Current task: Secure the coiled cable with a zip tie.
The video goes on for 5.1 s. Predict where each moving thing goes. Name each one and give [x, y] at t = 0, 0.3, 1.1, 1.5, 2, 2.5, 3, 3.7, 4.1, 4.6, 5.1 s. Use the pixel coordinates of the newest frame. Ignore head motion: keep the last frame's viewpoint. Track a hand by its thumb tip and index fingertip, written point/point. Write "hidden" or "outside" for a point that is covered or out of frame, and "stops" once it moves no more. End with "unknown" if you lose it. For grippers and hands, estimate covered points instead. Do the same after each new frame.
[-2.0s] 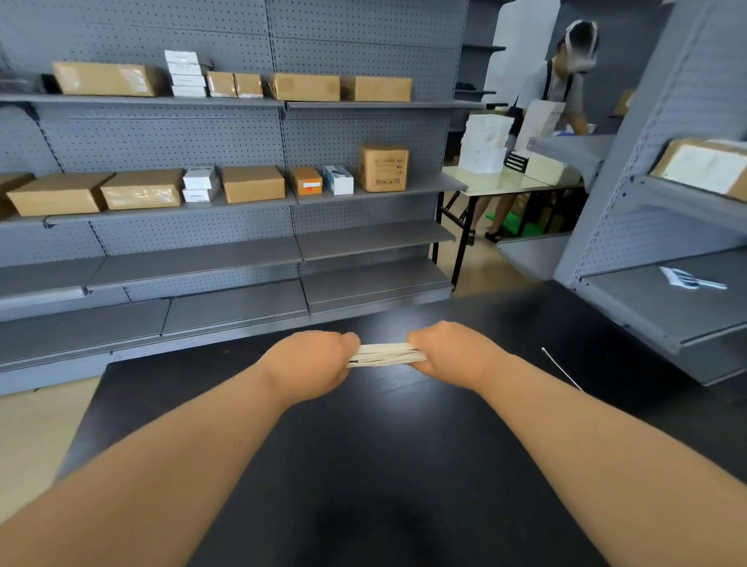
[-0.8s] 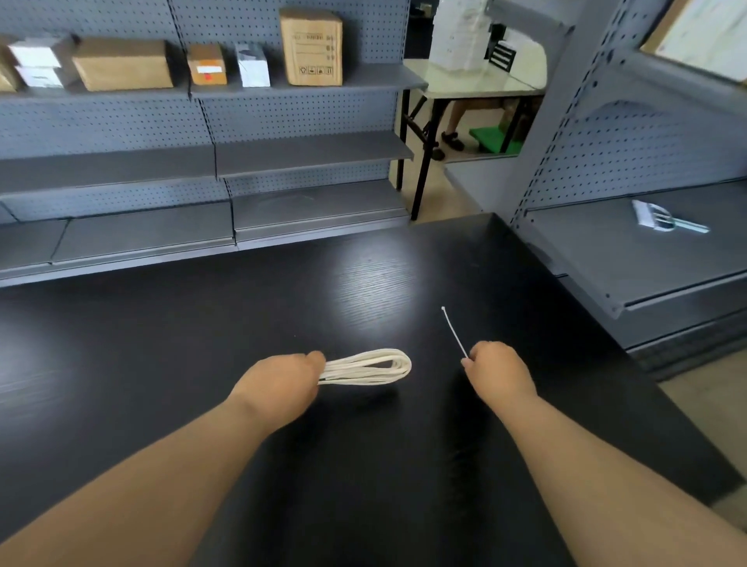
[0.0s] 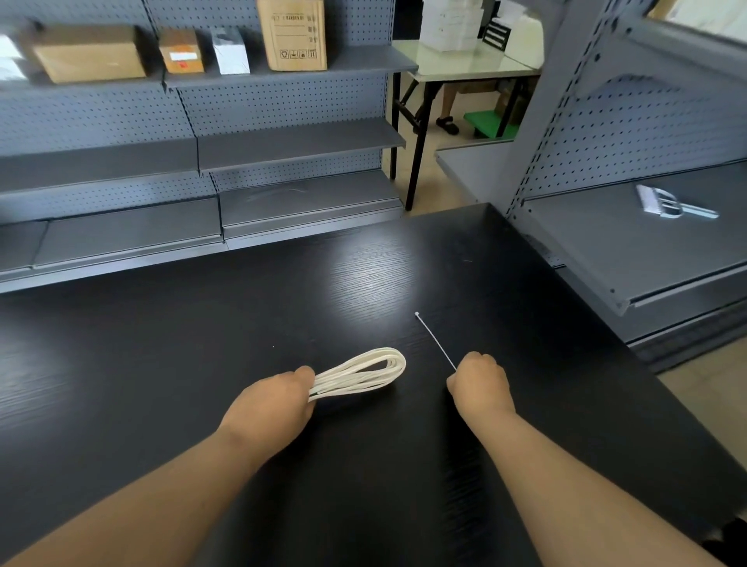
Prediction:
coiled white cable: [333, 381] [325, 381] [298, 380] [294, 391] [297, 391] [297, 391] [297, 390] [294, 394] [302, 397] [305, 399] [315, 400]
white zip tie: [445, 354] [440, 349] [325, 388] [311, 407] [306, 404] [292, 371] [295, 367] [313, 356] [318, 355] [325, 356] [326, 362]
left hand: [311, 389]/[304, 392] [301, 390]/[294, 393] [280, 390]/[280, 383] [272, 399]/[283, 380] [268, 403]/[276, 394] [268, 405]/[274, 395] [266, 406]/[275, 396] [269, 405]/[275, 396] [283, 408]/[288, 372] [298, 419]/[278, 407] [303, 358]/[302, 376]
right hand: [466, 376]/[470, 370] [465, 377]/[463, 374] [341, 397]/[331, 402] [319, 411]/[311, 405] [300, 432]/[297, 411] [301, 413]/[297, 404] [292, 402]/[287, 397] [312, 405]/[311, 403] [319, 383]/[318, 356] [321, 385]/[318, 368] [325, 386]/[319, 382]

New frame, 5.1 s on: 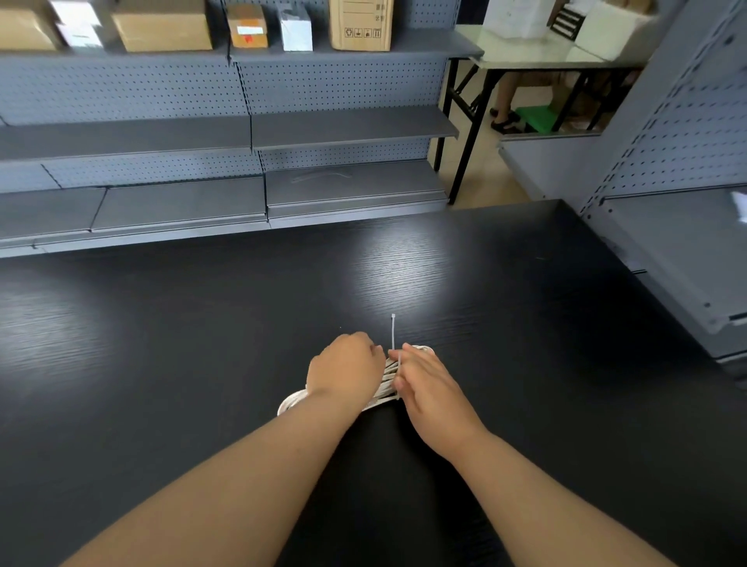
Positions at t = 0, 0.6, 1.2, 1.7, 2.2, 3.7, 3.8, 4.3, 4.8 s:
coiled white cable: [383, 386] [377, 387] [368, 388] [366, 391] [367, 383] [370, 395] stops
white zip tie: [394, 348] [399, 361] [387, 350] [388, 358] [390, 364] [384, 361] stops
left hand: [373, 342]/[369, 360] [391, 327]/[378, 334] [383, 324]/[384, 329] [373, 336]/[379, 342] [359, 341]/[367, 353] [374, 356]/[379, 352] [372, 357]/[378, 352] [371, 368]/[378, 366] [377, 359]/[383, 358]
right hand: [396, 372]/[387, 368] [398, 375]/[389, 373] [397, 372]/[387, 368] [395, 371]/[385, 364] [387, 373]/[387, 383] [383, 361]/[376, 364] stops

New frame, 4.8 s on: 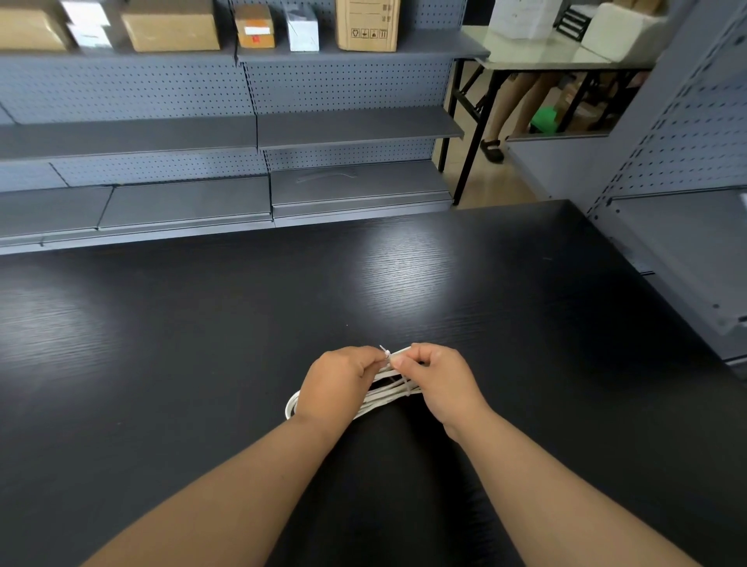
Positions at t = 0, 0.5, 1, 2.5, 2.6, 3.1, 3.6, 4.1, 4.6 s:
coiled white cable: [376, 392] [376, 392] [376, 392] [390, 382] stops
white zip tie: [390, 360] [388, 359] [385, 359] [405, 366] [407, 366] [404, 354] [405, 359] [404, 362] [398, 354]
left hand: [384, 357]/[389, 357] [381, 356]/[385, 360] [382, 364]/[377, 384] [410, 391]/[395, 377] [408, 390]/[393, 382] [410, 374]/[395, 369] [412, 372]/[408, 362] [412, 379]/[401, 385] [411, 383]/[401, 362]
right hand: [392, 357]/[384, 363] [387, 362]/[393, 359] [378, 358]/[382, 363] [403, 330]/[403, 338] [404, 328]/[404, 335] [400, 319]/[402, 328] [404, 325]/[403, 330] [400, 325]/[398, 332] [414, 386]/[401, 351]

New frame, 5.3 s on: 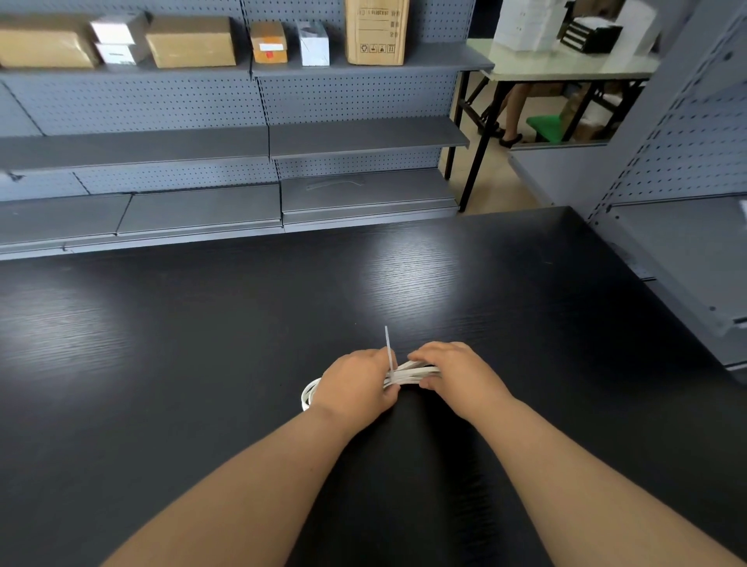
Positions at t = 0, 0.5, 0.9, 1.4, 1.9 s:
coiled white cable: [392, 376] [345, 379] [333, 381] [340, 382] [333, 381]
white zip tie: [390, 358] [338, 362] [334, 370] [334, 371] [337, 356]
left hand: [398, 375]/[395, 364] [353, 381]/[354, 366] [342, 383]/[344, 373] [338, 377]/[340, 379] [305, 405]/[308, 358]
right hand: [418, 374]/[405, 346] [366, 372]/[362, 339] [315, 342]/[309, 341] [329, 339]/[317, 345] [385, 404]/[379, 342]

